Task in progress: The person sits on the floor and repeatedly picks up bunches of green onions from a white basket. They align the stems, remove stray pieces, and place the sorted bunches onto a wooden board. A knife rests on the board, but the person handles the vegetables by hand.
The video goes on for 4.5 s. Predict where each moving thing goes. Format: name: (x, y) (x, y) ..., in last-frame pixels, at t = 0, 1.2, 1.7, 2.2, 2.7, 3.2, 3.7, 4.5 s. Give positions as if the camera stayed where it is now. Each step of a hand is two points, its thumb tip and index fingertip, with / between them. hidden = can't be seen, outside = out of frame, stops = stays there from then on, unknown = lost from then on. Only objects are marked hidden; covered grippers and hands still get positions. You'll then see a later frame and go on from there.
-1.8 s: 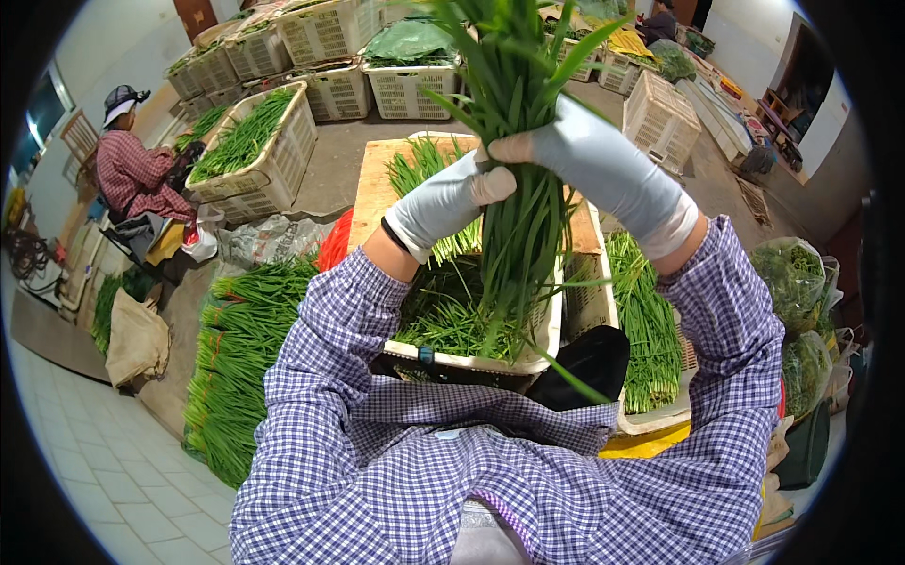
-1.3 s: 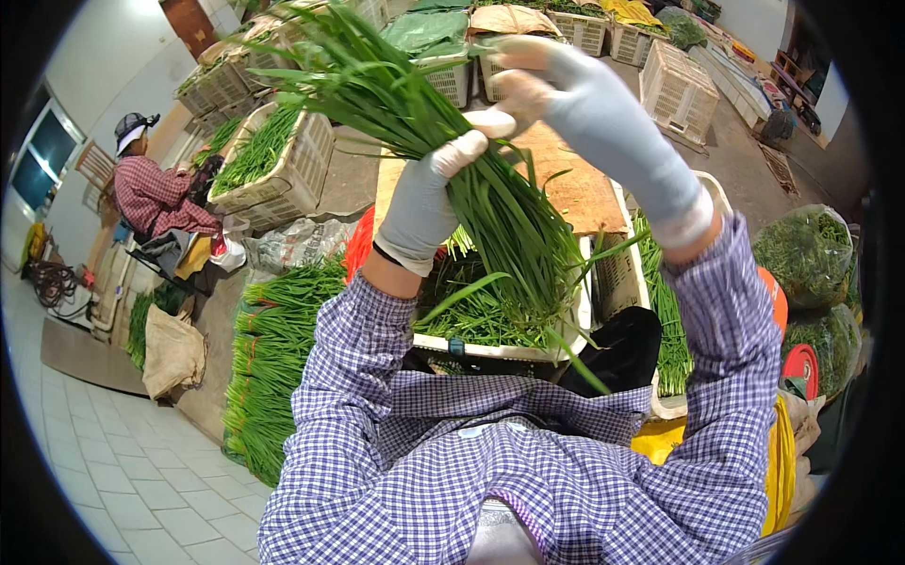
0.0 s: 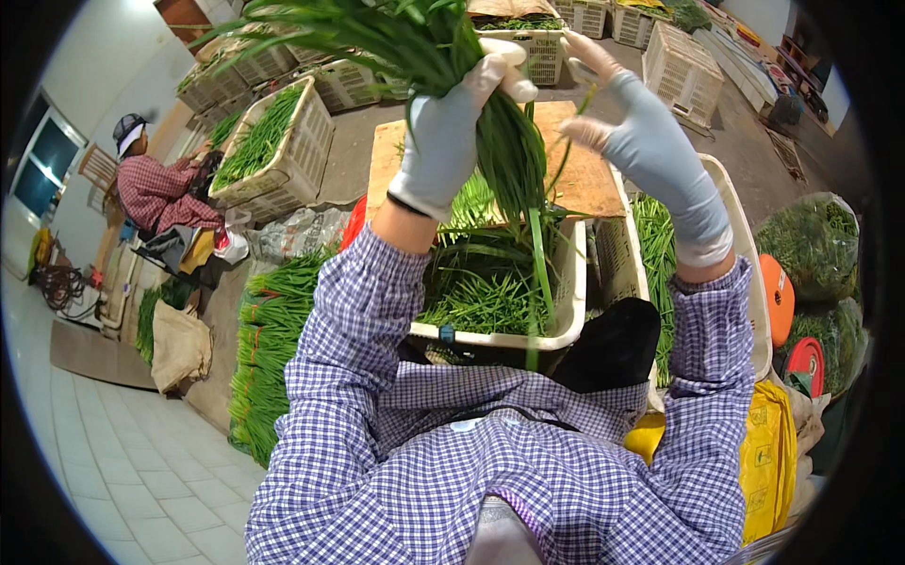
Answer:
large bunch of green onions: (474, 92) (480, 104) (338, 237) (280, 267) (281, 275) (336, 243) (343, 231) (353, 247)
left hand: (495, 63)/(517, 64) (482, 61)/(501, 50) (338, 219)/(358, 203) (204, 255)/(213, 266) (204, 265)/(210, 272) (240, 224)/(242, 236) (249, 225)/(240, 215) (269, 235)/(257, 225)
right hand: (553, 131)/(571, 39) (594, 89)/(583, 68) (507, 238)/(513, 236) (544, 254)/(558, 235) (521, 267)/(514, 265) (553, 212)/(541, 216) (541, 237)/(537, 231) (534, 191)/(504, 191)

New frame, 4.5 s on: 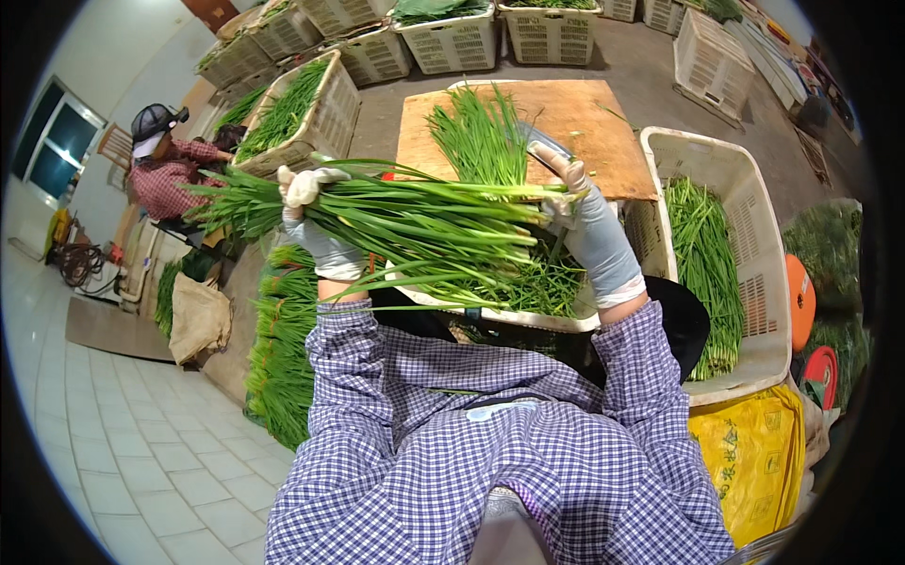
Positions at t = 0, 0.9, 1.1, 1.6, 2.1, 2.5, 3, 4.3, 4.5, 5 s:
large bunch of green onions: (382, 215) (361, 199) (359, 197) (370, 191) (387, 185) (394, 188) (400, 192) (386, 202) (370, 201) (367, 218)
left hand: (293, 201)/(281, 191) (271, 190)/(265, 183) (268, 185)/(265, 172) (293, 175)/(284, 165) (283, 177)/(290, 159) (304, 166)/(315, 166) (308, 170)/(316, 161) (299, 183)/(295, 190) (277, 192)/(273, 193) (323, 191)/(334, 188)
right hand: (573, 166)/(541, 164) (611, 216)/(598, 226) (551, 246)/(559, 201) (501, 248)/(488, 253) (510, 225)/(491, 211) (525, 221)/(508, 215) (541, 218)/(515, 208) (497, 234)/(488, 230) (559, 232)/(552, 235) (581, 188)/(568, 183)

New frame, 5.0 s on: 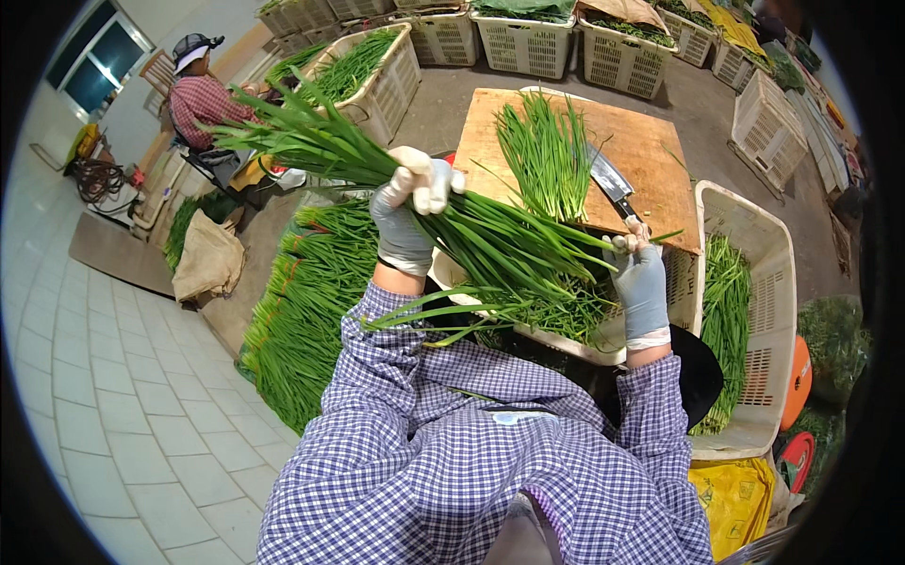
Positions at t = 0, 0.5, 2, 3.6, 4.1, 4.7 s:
large bunch of green onions: (445, 209) (410, 225) (453, 185) (648, 105) (672, 114) (425, 259)
left hand: (404, 169)/(418, 169) (339, 197)/(351, 204) (401, 125)/(423, 114) (681, 105)/(689, 85) (685, 107)/(691, 94) (297, 220)/(255, 251)
right hand: (642, 227)/(631, 219) (611, 264)/(632, 229) (513, 316)/(553, 226) (633, 148)/(626, 115) (652, 135)/(651, 119) (661, 259)/(642, 247)

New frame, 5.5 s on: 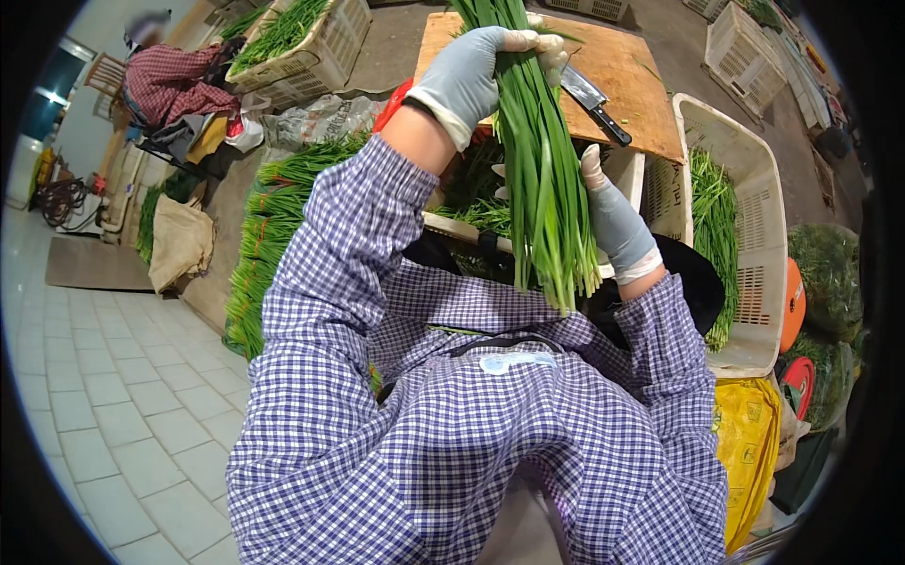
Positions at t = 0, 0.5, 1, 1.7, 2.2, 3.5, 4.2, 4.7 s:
large bunch of green onions: (534, 141) (472, 102) (501, 70) (514, 20) (547, 31) (491, 65) (498, 85) (505, 96)
left hand: (527, 38)/(542, 28) (472, 46)/(484, 47) (497, 16)/(501, 16) outside outside (525, 98)/(535, 97) (463, 118)/(503, 123) (503, 144)/(514, 144)
right hand: (599, 150)/(527, 152) (485, 145)/(489, 117) (512, 68)/(503, 74) (567, 35)/(527, 8) outside/(529, 7) (523, 115)/(531, 86) (567, 88)/(568, 88) (539, 129)/(517, 149)

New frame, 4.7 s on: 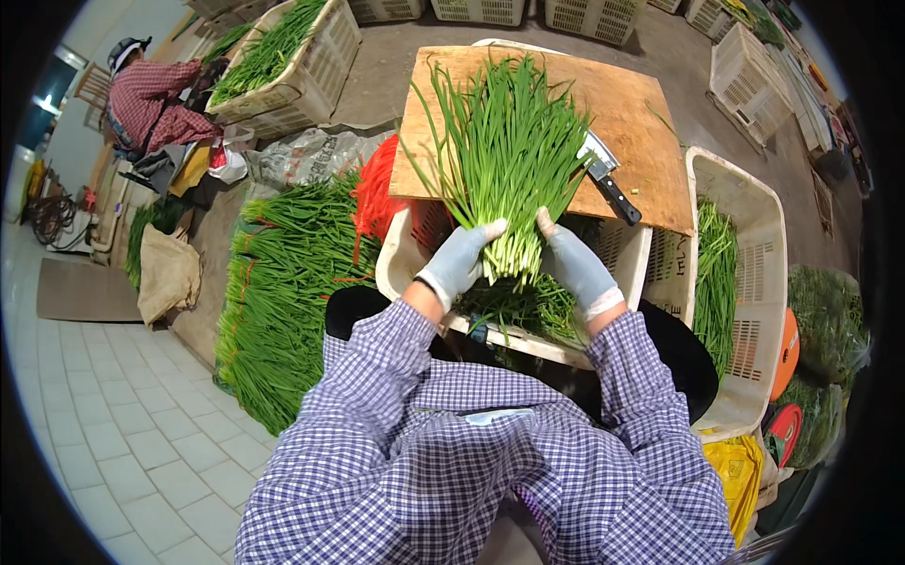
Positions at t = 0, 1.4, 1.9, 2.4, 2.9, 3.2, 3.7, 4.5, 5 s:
large bunch of green onions: (506, 162) (518, 100) (507, 140) (504, 130) (509, 130) (507, 132) (511, 124) (504, 132) (504, 135)
left hand: (501, 223)/(514, 219) (519, 123)/(524, 119) (480, 152)/(452, 105) (523, 235)/(543, 218) (508, 186)/(516, 164) (504, 187)/(511, 165) (503, 178)/(525, 150) (514, 197)/(526, 164) (514, 198)/(523, 161)
right hand: (543, 208)/(516, 223) (519, 98)/(512, 111) (557, 116)/(559, 155) (535, 169)/(537, 165) (553, 185)/(553, 196) (531, 163)/(533, 154) (533, 177)/(536, 173) (535, 95)/(532, 95) (533, 108)/(531, 105)

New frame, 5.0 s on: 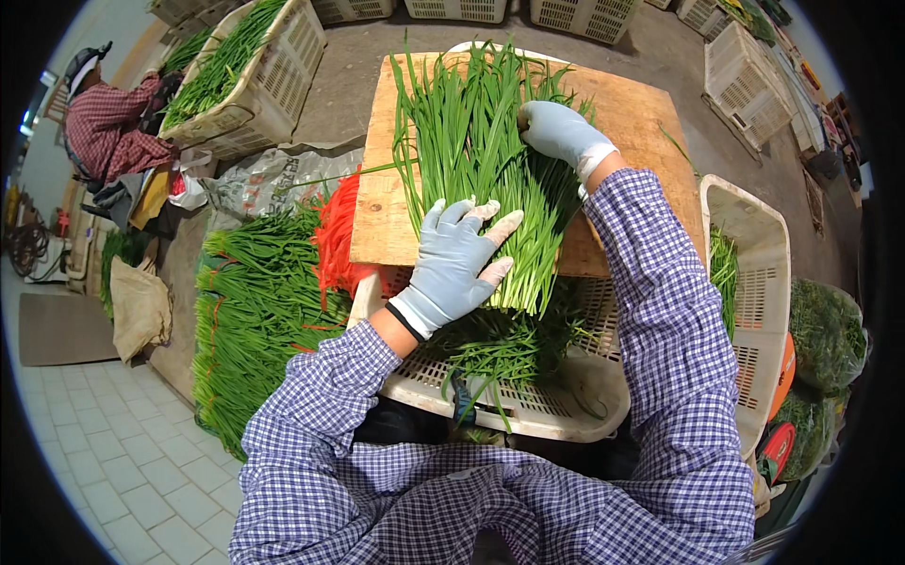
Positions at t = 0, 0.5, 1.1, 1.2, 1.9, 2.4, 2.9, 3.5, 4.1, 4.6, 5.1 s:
large bunch of green onions: (492, 169) (492, 170) (489, 186) (494, 185) (489, 170) (501, 184) (510, 175) stops
left hand: (507, 262)/(519, 214) (509, 260)/(517, 215) (407, 207)/(411, 173) (424, 214)/(425, 182) (491, 247)/(481, 199) (445, 207)/(404, 173) (493, 218)/(517, 174) (496, 219)/(519, 194) (513, 274)/(534, 226) (545, 445)/(561, 409) (545, 443)/(560, 409)
right hand: (526, 132)/(524, 126) (540, 117)/(541, 117) (588, 231)/(589, 224) (559, 201)/(551, 185) (519, 130)/(522, 130) (586, 226)/(589, 215) (553, 269)/(555, 262) (488, 351)/(493, 349) (751, 329)/(739, 323) (654, 257)/(648, 244) (678, 318)/(691, 312)

